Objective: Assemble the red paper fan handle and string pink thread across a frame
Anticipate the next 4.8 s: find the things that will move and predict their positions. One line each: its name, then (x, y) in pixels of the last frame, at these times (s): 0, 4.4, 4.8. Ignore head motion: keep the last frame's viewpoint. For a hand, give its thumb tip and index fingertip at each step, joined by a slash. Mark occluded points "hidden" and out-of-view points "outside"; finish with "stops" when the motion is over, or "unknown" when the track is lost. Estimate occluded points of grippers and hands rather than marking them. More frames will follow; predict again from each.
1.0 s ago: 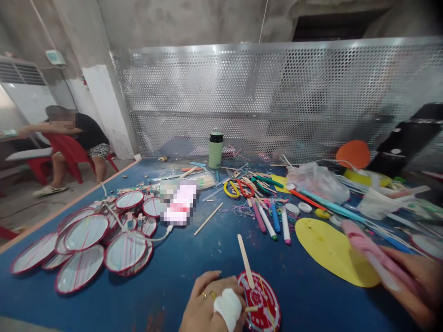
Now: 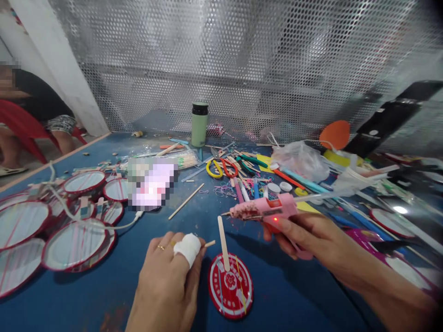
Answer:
short thin wooden stick: (208, 244) (206, 219) (215, 219)
left hand: (201, 252)/(206, 247) (200, 215)/(200, 222) (208, 220)/(208, 226)

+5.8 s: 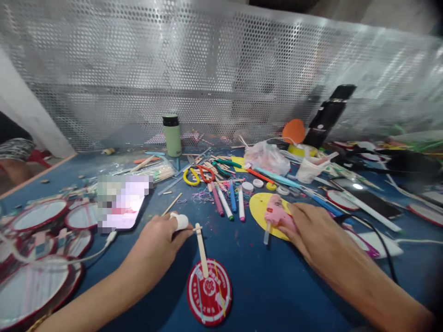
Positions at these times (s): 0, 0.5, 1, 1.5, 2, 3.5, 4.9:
right hand: (281, 224)/(278, 216) (207, 220)/(206, 228) (204, 221)/(202, 230) stops

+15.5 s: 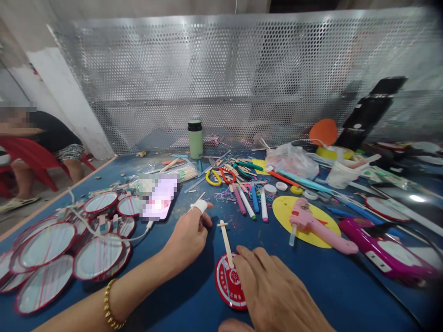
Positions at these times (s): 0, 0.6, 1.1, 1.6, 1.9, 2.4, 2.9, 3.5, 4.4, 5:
red round fan with wooden handle: (235, 279) (236, 277) (234, 263) (227, 258) (227, 257) (227, 259) (225, 260) (225, 261) (225, 263) (233, 246)
short thin wooden stick: (222, 224) (224, 223) (223, 209) (219, 207) (219, 206) (219, 208) (218, 207) (219, 208) (217, 209) (229, 194)
left hand: (197, 229)/(212, 212) (202, 230)/(215, 212) (220, 203)/(223, 217) (223, 209)/(222, 212) (222, 204)/(220, 217) (223, 204)/(219, 218) (221, 206)/(219, 216) (222, 205)/(218, 217) (223, 206)/(220, 217) (239, 231)/(237, 242)
right hand: (216, 319)/(234, 261) (234, 289)/(236, 266) (234, 272)/(232, 244) (224, 269)/(224, 242) (224, 264)/(223, 240) (225, 265)/(223, 241) (226, 266)/(223, 242) (225, 264)/(223, 242) (223, 269)/(221, 245) (227, 255)/(234, 224)

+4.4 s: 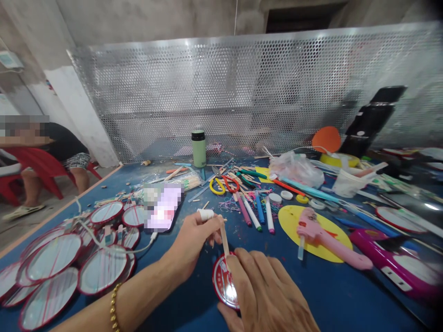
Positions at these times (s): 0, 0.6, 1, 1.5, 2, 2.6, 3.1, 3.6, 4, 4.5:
red round fan with wooden handle: (231, 279) (239, 260) (238, 260) (235, 258) (231, 251) (227, 249) (226, 250) (227, 261) (243, 276) (251, 285)
short thin wooden stick: (221, 219) (236, 204) (233, 204) (229, 202) (225, 202) (224, 199) (216, 198) (210, 197) (212, 202) (216, 207)
scissors with yellow and red handles: (224, 185) (224, 185) (224, 185) (224, 185) (224, 185) (223, 185) (232, 167) (256, 226) (246, 228) (244, 228)
left hand: (227, 217)/(225, 229) (245, 244)/(243, 255) (243, 245)/(243, 247) (238, 240)/(240, 245) (235, 236)/(232, 241) (234, 236)/(226, 243) (229, 235)/(227, 236) (228, 241)/(231, 237) (240, 264)/(240, 261) (243, 271)/(248, 269)
right hand: (229, 285)/(227, 258) (233, 270)/(239, 237) (265, 208)/(260, 194) (275, 202)/(279, 219) (426, 172)/(419, 193) (217, 183)/(220, 178) (221, 170)/(222, 174) (240, 228)/(242, 212) (242, 250)/(241, 223) (239, 249)/(244, 225)

